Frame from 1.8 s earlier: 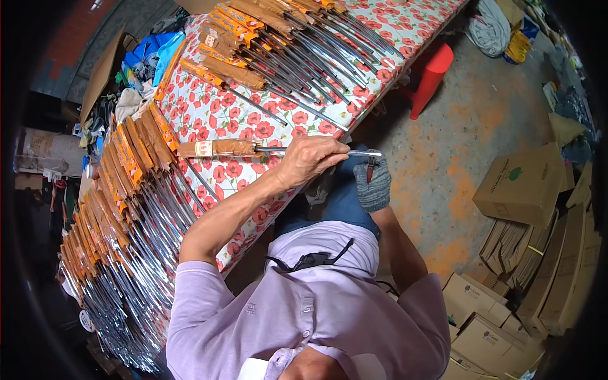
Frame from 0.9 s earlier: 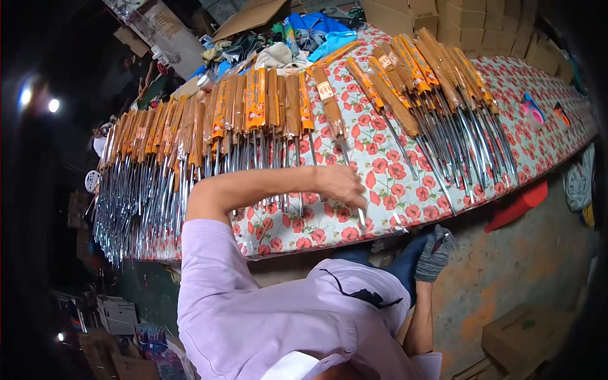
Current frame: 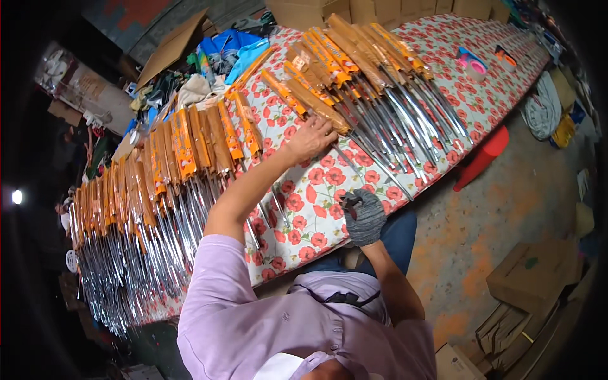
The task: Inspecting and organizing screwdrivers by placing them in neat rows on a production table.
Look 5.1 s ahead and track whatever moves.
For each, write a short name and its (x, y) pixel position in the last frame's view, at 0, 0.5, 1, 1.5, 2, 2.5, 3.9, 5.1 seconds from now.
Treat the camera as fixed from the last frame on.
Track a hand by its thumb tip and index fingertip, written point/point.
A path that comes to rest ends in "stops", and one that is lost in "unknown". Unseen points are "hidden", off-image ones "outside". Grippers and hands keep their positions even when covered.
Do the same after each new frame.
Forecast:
metal shaft in orange and brown sleeve: (306, 119) (312, 152) (335, 204) (335, 207) (336, 210) (337, 211) stops
small red-handled hand tool: (351, 209) (369, 215) (413, 245) (413, 243) (412, 245) (412, 245) (414, 243) (413, 239)
left hand: (326, 140)/(337, 130) (345, 169)/(366, 161) (364, 213)/(381, 204) (365, 217)/(374, 211) (365, 219)/(364, 214) (370, 222)/(373, 214) stops
right hand: (345, 208)/(349, 194) (357, 213)/(367, 202) (402, 242)/(417, 232) (400, 239)/(416, 227) (399, 241)/(416, 227) (399, 239)/(416, 226) (400, 237)/(420, 223) (402, 232)/(414, 224)

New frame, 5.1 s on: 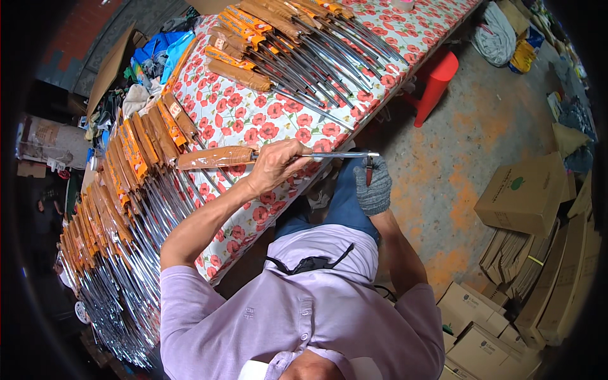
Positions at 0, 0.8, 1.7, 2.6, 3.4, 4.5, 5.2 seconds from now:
metal shaft in orange and brown sleeve: (266, 156) (185, 147) (191, 135) stops
metal shaft in orange and brown sleeve: (271, 86) (271, 86) (274, 92) (294, 130) stops
small red-handled hand tool: (369, 173) (349, 177) (363, 180) (384, 179) stops
left hand: (309, 159)/(306, 153) (206, 170)/(212, 165) (307, 117)/(314, 106) (332, 148)/(339, 141) (333, 150)/(333, 143) stops
right hand: (354, 168)/(365, 157) (340, 178)/(346, 162) (351, 180)/(361, 166) (371, 174)/(385, 165) (365, 170)/(380, 157) (367, 171)/(383, 158) (369, 168)/(388, 154)

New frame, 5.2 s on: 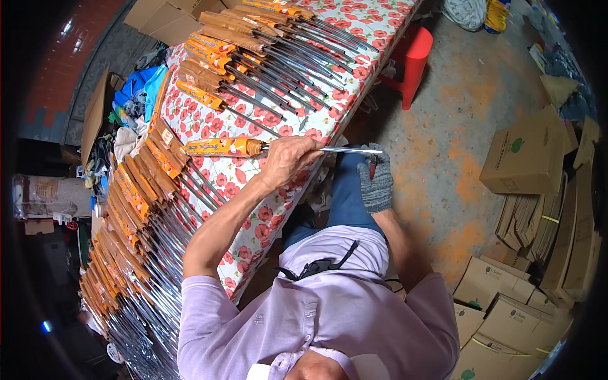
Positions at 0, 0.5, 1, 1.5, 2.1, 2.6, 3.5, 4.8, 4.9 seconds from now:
metal shaft in orange and brown sleeve: (270, 147) (274, 145) (240, 158) (179, 185) (177, 180) (182, 174) (135, 222) (120, 281) (120, 285)
small red-handled hand tool: (372, 167) (375, 168) (376, 175) (333, 179) (357, 171) (325, 161) (279, 161) (285, 171) (284, 172)
left hand: (319, 154)/(312, 150) (323, 154)/(316, 148) (297, 175)/(306, 161) (205, 204)/(209, 198) (196, 161)/(176, 155) (209, 172)/(178, 173) (158, 222)/(159, 223) (132, 290)/(126, 287) (131, 294)/(124, 291)
right hand: (357, 164)/(373, 146) (359, 164)/(372, 152) (364, 168)/(369, 156) (322, 178)/(327, 159) (344, 173)/(351, 158) (308, 163)/(311, 146) (272, 167)/(270, 158) (278, 167)/(282, 164) (278, 167)/(281, 164)

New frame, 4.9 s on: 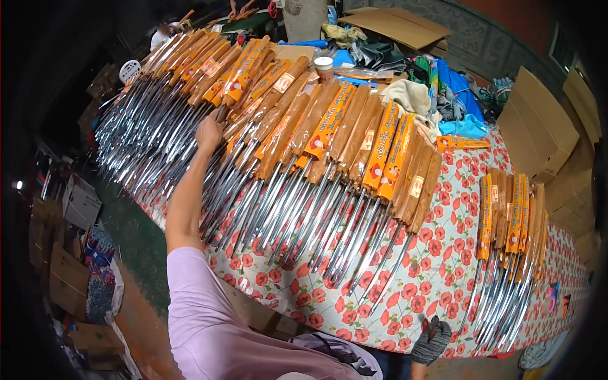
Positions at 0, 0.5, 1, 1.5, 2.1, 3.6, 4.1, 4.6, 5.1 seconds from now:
metal shaft in orange and brown sleeve: (226, 106) (238, 116) (243, 122) (243, 122) (243, 122) (243, 122) (243, 122) hidden hidden
metal shaft in brown plastic sleeve: (262, 180) (262, 180) (262, 180) (262, 158) (262, 214) (212, 139) (224, 109) (231, 97) hidden
small red-handled hand tool: (429, 330) (428, 328) (427, 327) (430, 324) (416, 300) (365, 321) (356, 320) (355, 317) (400, 327)
left hand: (217, 125)/(218, 111) (236, 138)/(230, 118) (252, 134)/(247, 119) (275, 151)/(271, 130) (275, 148)/(275, 137) (221, 133)/(218, 118) (231, 105)/(233, 97) (259, 105)/(258, 93) (438, 188)/(441, 173)
right hand: (433, 324)/(435, 325) (431, 326)/(435, 323) (429, 331)/(437, 324) (432, 323)/(436, 321) (403, 305)/(410, 292) (368, 321)/(374, 314) (363, 326)/(366, 318) (361, 323)/(365, 313) (395, 324)/(401, 320)

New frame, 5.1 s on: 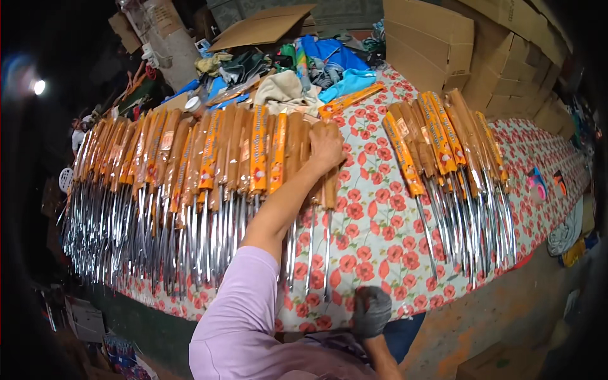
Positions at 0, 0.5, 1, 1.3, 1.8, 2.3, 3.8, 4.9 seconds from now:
metal shaft in brown sleeve with white label: (330, 209) (302, 205) (291, 206) (296, 206) (290, 202) (301, 197) (326, 201) (326, 201)
metal shaft in orange printed sleeve: (418, 196) (418, 196) (418, 196) (418, 196) (418, 196) (418, 196) (421, 214) (420, 261)
metal shaft in brown sleeve with white label: hidden hidden hidden hidden hidden (421, 177) (414, 186) (409, 221)
small red-handled hand tool: (364, 299) hidden hidden hidden (350, 296) (343, 292) (444, 246) (450, 336)
left hand: (342, 153)/(338, 138) (308, 146)/(309, 129) (303, 147)/(299, 129) (306, 149)/(305, 130) (306, 152)/(307, 137) (315, 162)/(317, 155) (422, 227)/(446, 217) (425, 279)/(443, 282)
right hand: (357, 298)/(361, 292) (351, 299)/(364, 293) (355, 297)/(361, 295) (355, 299)/(360, 301) (352, 300)/(354, 297) (350, 300)/(351, 293) (452, 255)/(451, 249) (444, 333)/(451, 328)

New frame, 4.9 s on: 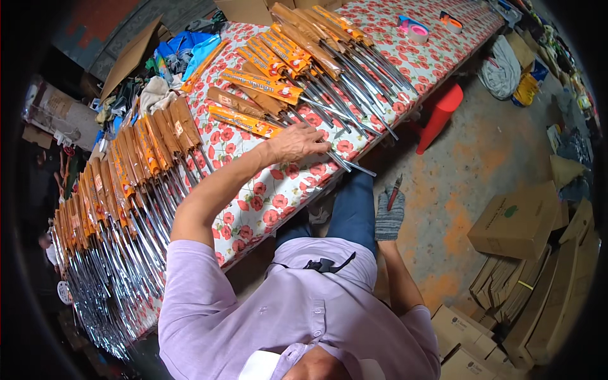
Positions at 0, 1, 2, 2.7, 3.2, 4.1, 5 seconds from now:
metal shaft in orange printed sleeve: (283, 135) (281, 177) (285, 176) (288, 176) (266, 180) (190, 151) (190, 151)
metal shaft in orange printed sleeve: hidden (291, 137) (291, 137) (291, 137) (291, 137) (291, 137) (302, 163)
small red-handled hand tool: (393, 194) (375, 213) (374, 210) (375, 208) (382, 206) (360, 205) (388, 203)
left hand: (312, 150)/(332, 143) (341, 193)/(353, 183) (347, 192)/(349, 186) (347, 191)/(349, 186) (352, 206)/(358, 198) (296, 166)/(305, 156) (360, 181)/(362, 174)
right hand: (383, 194)/(389, 185) (362, 214)/(375, 197) (360, 209)/(375, 188) (362, 206)/(374, 191) (367, 200)/(377, 188) (349, 205)/(358, 189) (374, 199)/(391, 188)

